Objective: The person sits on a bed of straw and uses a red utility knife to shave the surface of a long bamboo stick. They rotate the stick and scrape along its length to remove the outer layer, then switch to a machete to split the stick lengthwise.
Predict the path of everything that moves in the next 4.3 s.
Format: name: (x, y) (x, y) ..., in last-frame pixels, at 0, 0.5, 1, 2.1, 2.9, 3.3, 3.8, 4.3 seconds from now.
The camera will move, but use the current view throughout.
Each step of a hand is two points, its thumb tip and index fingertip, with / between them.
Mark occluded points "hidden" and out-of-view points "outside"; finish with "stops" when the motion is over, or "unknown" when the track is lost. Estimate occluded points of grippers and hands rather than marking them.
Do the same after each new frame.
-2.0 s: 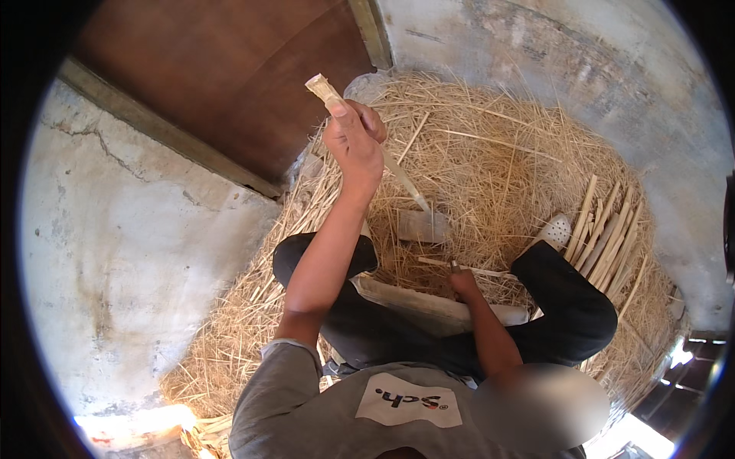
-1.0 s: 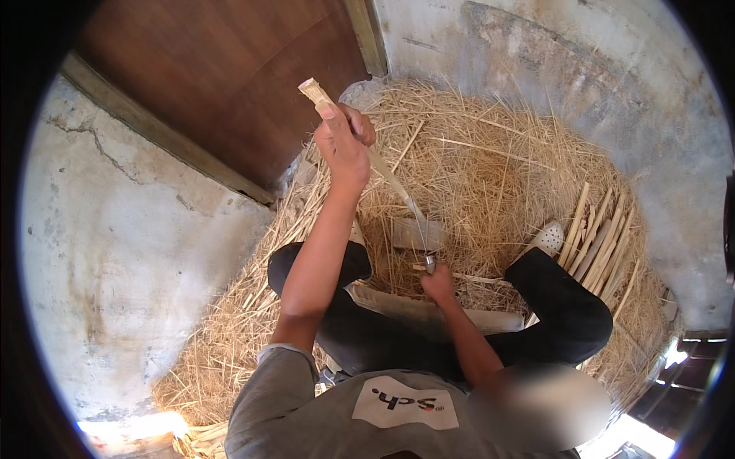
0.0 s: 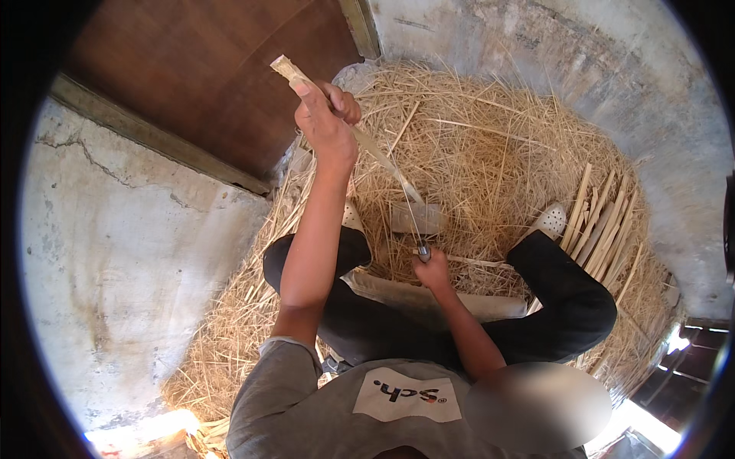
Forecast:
machete: (418, 233) (424, 229) (410, 227) (416, 233) (431, 236) (436, 240) (386, 220) (388, 220)
left hand: (293, 85)/(334, 107) (285, 85)/(324, 103) (283, 96)/(324, 113) (279, 87)/(319, 105) (284, 78)/(322, 95) (282, 76)/(321, 93) (279, 94)/(311, 104) (295, 87)/(319, 100)
right hand: (419, 261)/(423, 260) (422, 259)/(425, 259) (408, 260)/(410, 256) (419, 264)/(425, 260) (428, 264)/(433, 263) (431, 269)/(438, 267) (387, 255)/(391, 249) (388, 261)/(392, 254)

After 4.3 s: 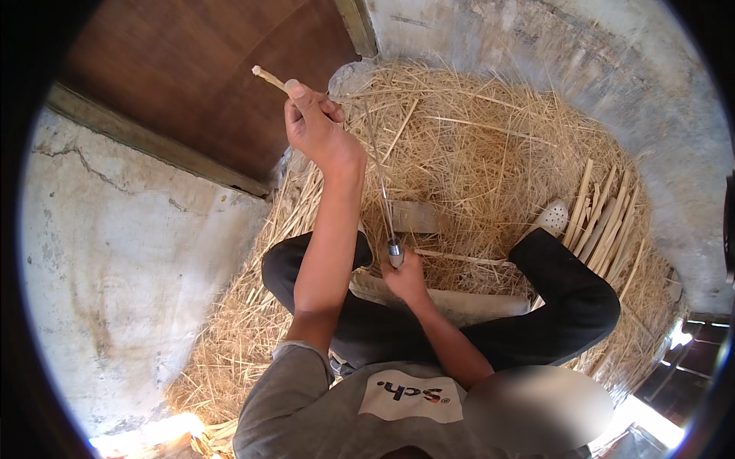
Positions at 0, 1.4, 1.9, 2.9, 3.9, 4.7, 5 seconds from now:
long bamboo strip: (366, 153) (380, 124) (382, 139) (381, 147) (356, 135) (359, 133) (370, 124)
machete: (389, 220) (426, 218) (429, 243) (392, 212) (390, 213) (419, 234) (397, 212)
left hand: (291, 88)/(316, 100) (346, 53)/(362, 79) (338, 52)/(351, 76) (311, 54)/(329, 78) (278, 72)/(308, 87) (293, 59)/(321, 76) (291, 65)/(331, 85)
right hand: (390, 262)/(393, 255) (418, 267)/(419, 269) (423, 264)/(429, 267) (391, 244)/(395, 239) (389, 250)/(392, 246) (418, 260)/(422, 261) (392, 250)/(396, 251)

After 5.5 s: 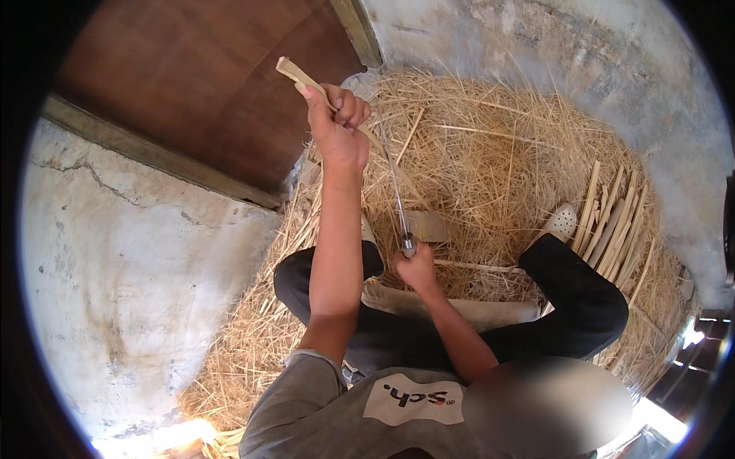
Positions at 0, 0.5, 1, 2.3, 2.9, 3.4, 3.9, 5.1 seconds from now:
long bamboo strip: (371, 138) (381, 137) (372, 138) (363, 142) (360, 138) (355, 148) (362, 148) (362, 147)
machete: (403, 219) (407, 221) (414, 235) (424, 242) (406, 221) (388, 222) (393, 225) (416, 237)
left hand: (293, 88)/(334, 108) (291, 93)/(338, 109) (294, 90)/(327, 112) (288, 93)/(323, 113) (277, 97)/(317, 112) (269, 106)/(303, 113) (270, 107)/(308, 114) (273, 107)/(319, 123)
right hand: (401, 255)/(407, 253) (401, 257)/(405, 257) (409, 264)/(412, 265) (419, 269)/(423, 273) (405, 259)/(411, 262) (389, 259)/(393, 257) (392, 257)/(397, 258) (412, 264)/(414, 265)

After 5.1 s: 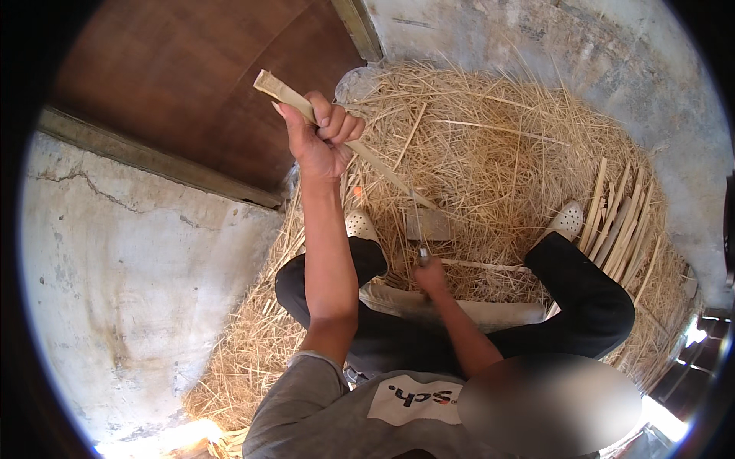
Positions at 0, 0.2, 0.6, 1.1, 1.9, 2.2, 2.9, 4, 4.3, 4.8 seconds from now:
long bamboo strip: (362, 150) (362, 151) (367, 146) (368, 146) (354, 149) (327, 167) (356, 204) (352, 212) (351, 214) (385, 187)
machete: (420, 236) (416, 229) (429, 235) (434, 241) (444, 247) (457, 233) (656, 343) (589, 375) stops
left hand: (265, 111)/(316, 125) (270, 114)/(317, 127) (276, 99)/(317, 116) (270, 91)/(308, 108) (258, 102)/(295, 118) (190, 139)/(229, 145) (152, 240)/(179, 240) unknown
right hand: (416, 265)/(418, 266) (415, 263)/(417, 267) (424, 266)/(429, 270) (429, 265)/(437, 264) (443, 273)/(448, 275) (454, 261)/(455, 264) (623, 352)/(621, 354) (525, 321)/(524, 319) (506, 334)/(502, 331) (495, 310)/(492, 307)

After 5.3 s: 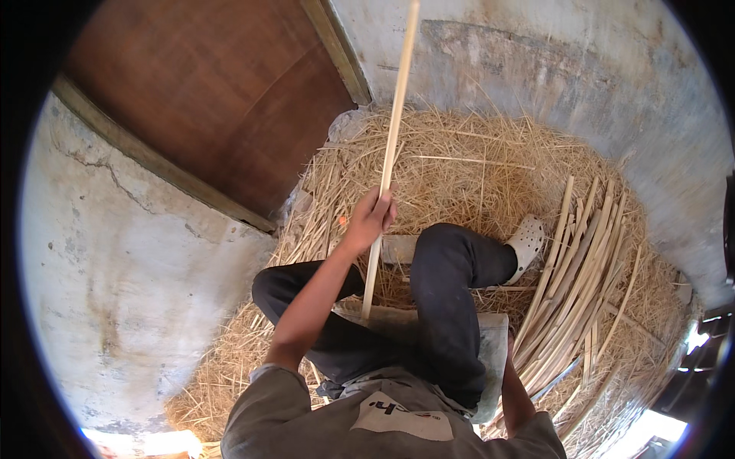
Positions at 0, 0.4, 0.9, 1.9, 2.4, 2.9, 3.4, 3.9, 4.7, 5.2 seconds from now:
long bamboo strip: (388, 166) (423, 152) (436, 158) (446, 189) (460, 163) (431, 167) (430, 172) (424, 176) (427, 222) (408, 219)
red utility knife: hidden (550, 303) (469, 141) (459, 172) (496, 144) (451, 177) (449, 182) (437, 187) (481, 143) (419, 239)
left hand: (393, 192)/(401, 190) (429, 154)/(438, 151) (424, 176)/(442, 171) (439, 194)/(439, 201) (436, 196)/(454, 202) (430, 185)/(437, 193) (427, 195)/(437, 192) (410, 213)/(420, 199) (393, 287)/(405, 271) (398, 263)/(407, 246)
right hand: (496, 331)/(496, 328) (558, 292)/(560, 281) (451, 126)/(449, 131) (441, 159)/(439, 172) (480, 127)/(475, 140) (437, 179)/(456, 174) (436, 182)/(463, 183) (423, 182)/(448, 181) (453, 154)/(474, 159) (401, 249)/(434, 237)

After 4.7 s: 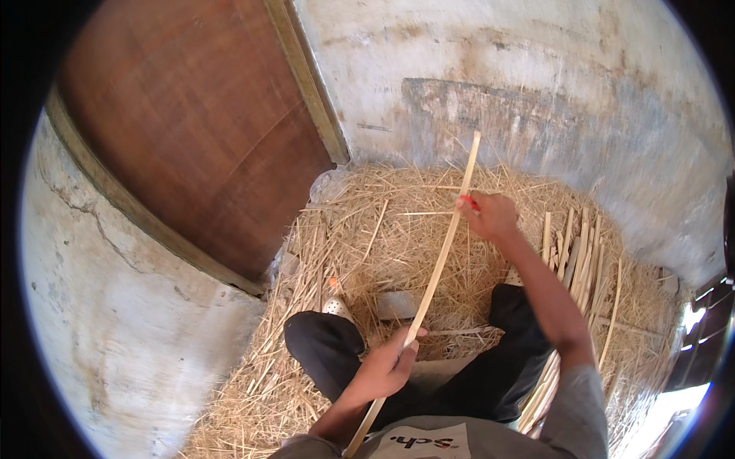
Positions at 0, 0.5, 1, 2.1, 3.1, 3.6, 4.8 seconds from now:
long bamboo strip: (434, 281) (416, 281) (414, 286) (427, 290) (427, 287) (422, 297) (440, 312)
red utility knife: (470, 202) (428, 297) (437, 274) (463, 234) (448, 265) (441, 292) (493, 196)
left hand: (412, 345)/(420, 328) (414, 323)/(418, 306) (414, 320)/(414, 306) (414, 342)/(416, 322) (418, 342)/(425, 324) (415, 355)/(418, 333) (413, 389)/(420, 364)
right hand: (447, 216)/(463, 217) (414, 309)/(441, 294) (419, 293)/(443, 280) (442, 251)/(459, 244) (427, 282)/(455, 273) (430, 285)/(455, 278) (476, 197)/(493, 200)

